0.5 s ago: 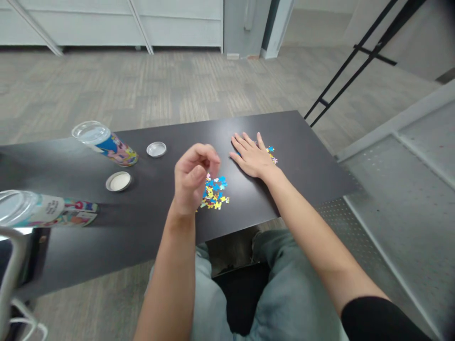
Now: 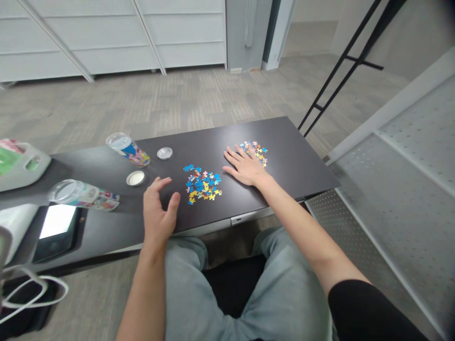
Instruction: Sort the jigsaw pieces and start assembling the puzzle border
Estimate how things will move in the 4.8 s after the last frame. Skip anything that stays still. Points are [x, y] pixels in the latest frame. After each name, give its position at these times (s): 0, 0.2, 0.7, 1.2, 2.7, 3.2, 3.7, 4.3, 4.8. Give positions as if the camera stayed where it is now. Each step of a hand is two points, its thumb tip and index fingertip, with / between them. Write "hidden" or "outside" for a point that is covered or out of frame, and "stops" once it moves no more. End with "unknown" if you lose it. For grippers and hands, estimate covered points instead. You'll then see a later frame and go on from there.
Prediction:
pile of pink, yellow and blue jigsaw pieces: [255, 152] [257, 147] [256, 138] [259, 141] stops
pile of mostly blue jigsaw edge pieces: [203, 184] [203, 184] [203, 184] [203, 184] [212, 181] [212, 172] [207, 162] [206, 158] [204, 160]
left hand: [180, 193]/[173, 181] [195, 198]/[178, 180] [206, 199]/[186, 177] [203, 197]/[180, 179] [224, 185]/[211, 165] [220, 172]/[215, 161] [211, 165]/[198, 153] [211, 165]/[194, 152] [198, 173]/[189, 159]
right hand: [222, 167]/[220, 152] [232, 163]/[231, 147] [240, 151]/[241, 138] [250, 154]/[267, 136] [228, 164]/[221, 162] [232, 167]/[223, 163] [225, 166]/[219, 163] [231, 166]/[220, 163] [219, 175]/[213, 169]

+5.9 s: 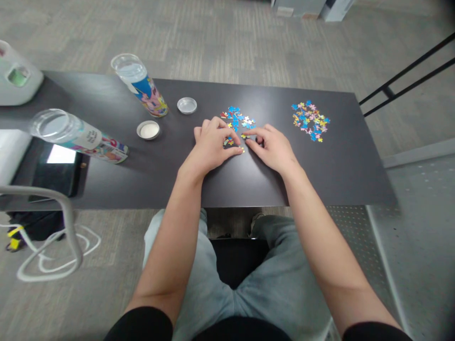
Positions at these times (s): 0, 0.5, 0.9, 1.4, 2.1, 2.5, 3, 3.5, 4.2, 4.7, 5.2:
pale yellow jigsaw edge piece: [244, 136] [249, 144] [249, 150] [248, 152] [242, 160] [243, 159] [243, 160] stops
yellow jigsaw corner piece: hidden hidden hidden hidden hidden hidden [226, 137] [233, 133] [250, 157] [253, 162] [253, 163]
left hand: [236, 150]/[237, 146] [235, 144]/[239, 143] [239, 143]/[238, 143] [233, 132]/[232, 131] [218, 136]/[220, 133] [223, 140]/[224, 140] [223, 141]/[226, 135] [233, 139]/[232, 133] [248, 157]/[247, 152] [240, 162]/[240, 159] [218, 139]/[222, 126]
right hand: [248, 142]/[241, 136] [252, 146]/[250, 144] [252, 160]/[251, 155] [244, 156]/[247, 152] [241, 161]/[243, 157] [241, 164]/[243, 157] [243, 165]/[243, 159] [245, 153]/[245, 149] [249, 160]/[253, 160] [250, 161]/[254, 157] [249, 143]/[249, 135]

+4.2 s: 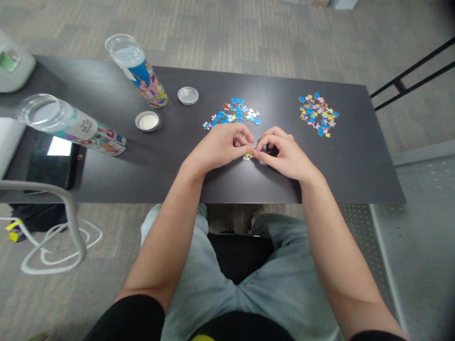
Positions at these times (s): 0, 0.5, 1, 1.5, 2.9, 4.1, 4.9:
yellow jigsaw corner piece: [253, 152] [256, 157] stops
yellow and white jigsaw edge piece: hidden hidden hidden hidden [232, 128] [252, 158] [254, 158]
left hand: [251, 151]/[250, 146] [243, 156]/[242, 153] [220, 132]/[224, 119] [220, 137]/[225, 125] [229, 143]/[225, 118] [248, 159]/[245, 128] [254, 161]/[248, 130]
right hand: [252, 155]/[256, 154] [254, 156]/[258, 152] [253, 137]/[253, 129] [237, 127]/[235, 121] [231, 131]/[235, 128] [247, 156]/[256, 147] [249, 161]/[260, 152]

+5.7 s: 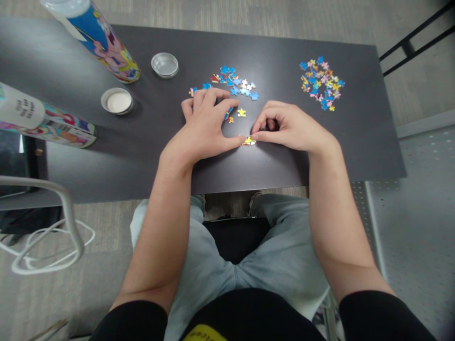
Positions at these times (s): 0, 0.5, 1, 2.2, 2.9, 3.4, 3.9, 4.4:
pile of mostly blue jigsaw edge pieces: [229, 91] [229, 91] [226, 95] [214, 87] stops
yellow jigsaw piece: [242, 113] [242, 113] [242, 113] [240, 112] [246, 117] [251, 130] [252, 133] [251, 137]
left hand: [255, 142]/[244, 112] [260, 142]/[244, 110] [241, 123]/[226, 95] [186, 115]/[191, 104] [209, 127]/[201, 107] stops
right hand: [245, 143]/[258, 138] [246, 147]/[262, 136] [245, 146]/[260, 139] [246, 117]/[239, 112] [245, 125]/[250, 117] [247, 135]/[256, 129] [246, 136]/[256, 131] [243, 143]/[253, 133]

